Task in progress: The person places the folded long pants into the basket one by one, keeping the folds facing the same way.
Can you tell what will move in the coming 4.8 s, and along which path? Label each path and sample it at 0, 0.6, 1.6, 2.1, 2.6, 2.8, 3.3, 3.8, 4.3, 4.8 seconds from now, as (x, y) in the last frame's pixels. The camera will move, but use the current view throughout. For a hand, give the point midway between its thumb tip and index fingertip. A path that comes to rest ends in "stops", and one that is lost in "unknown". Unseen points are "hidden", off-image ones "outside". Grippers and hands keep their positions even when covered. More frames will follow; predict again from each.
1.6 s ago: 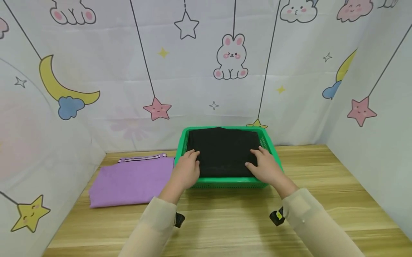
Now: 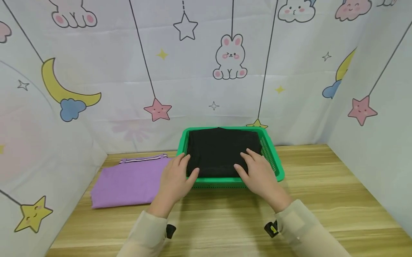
left hand: (191, 161) (185, 163) (181, 166) (179, 167) (178, 168) (177, 168) (175, 169) (172, 170) unknown
right hand: (234, 159) (229, 162) (224, 166) (222, 167) (220, 168) unknown

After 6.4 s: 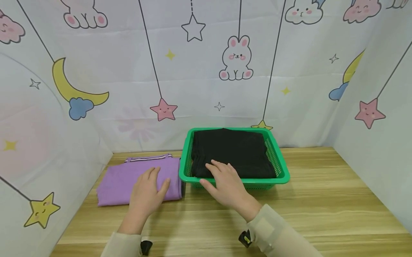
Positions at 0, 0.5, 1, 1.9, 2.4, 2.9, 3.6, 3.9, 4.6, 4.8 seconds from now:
left hand: (161, 172) (158, 172) (156, 173) (149, 175) (147, 176) (145, 176) (141, 177) (140, 178) (136, 179) (134, 180)

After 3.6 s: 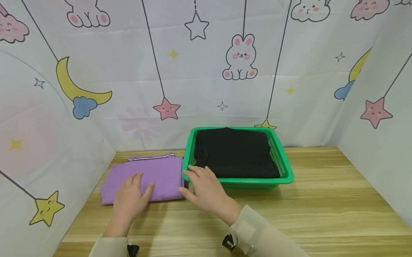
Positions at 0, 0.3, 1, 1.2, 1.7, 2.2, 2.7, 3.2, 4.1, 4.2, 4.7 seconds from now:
left hand: (145, 177) (144, 177) (139, 178) (138, 179) (133, 181) (129, 181) (124, 182) (124, 181) (120, 181) (119, 181) (116, 178)

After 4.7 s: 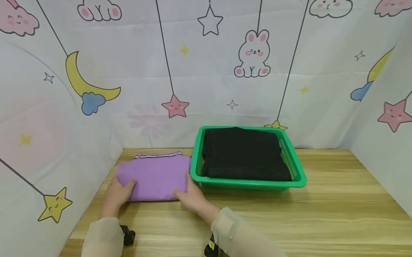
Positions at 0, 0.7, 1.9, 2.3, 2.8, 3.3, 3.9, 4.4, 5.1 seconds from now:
folded purple pants: (154, 178) (155, 178) (156, 178) (156, 178) (155, 179) (152, 180) (148, 179) (146, 179) (145, 178)
left hand: (123, 176) (127, 176) (131, 180) (131, 178) (133, 179) (127, 177) (123, 177) (119, 177) (118, 176)
right hand: (179, 179) (182, 178) (181, 175) (180, 175) (179, 178) (174, 180) (171, 179) (170, 177) (169, 175)

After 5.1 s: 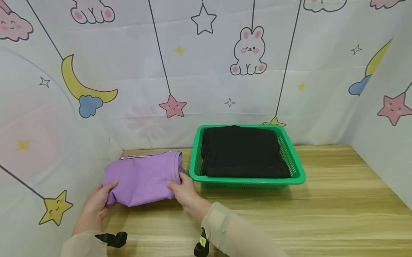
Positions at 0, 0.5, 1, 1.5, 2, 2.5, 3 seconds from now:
folded purple pants: (143, 178) (143, 177) (142, 177) (142, 176) (140, 174) (139, 172) (138, 171)
left hand: (117, 177) (117, 177) (114, 177) (114, 176) (112, 174) (110, 174) (109, 173)

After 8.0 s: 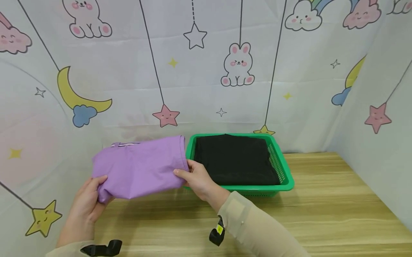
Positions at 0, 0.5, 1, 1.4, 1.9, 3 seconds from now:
folded purple pants: (141, 168) (146, 166) (149, 165) (151, 164) (154, 164) (161, 162)
left hand: (107, 170) (112, 168) (116, 166) (119, 166) (122, 166) (128, 163)
right hand: (172, 165) (176, 164) (179, 163) (182, 162) (185, 162) (192, 160)

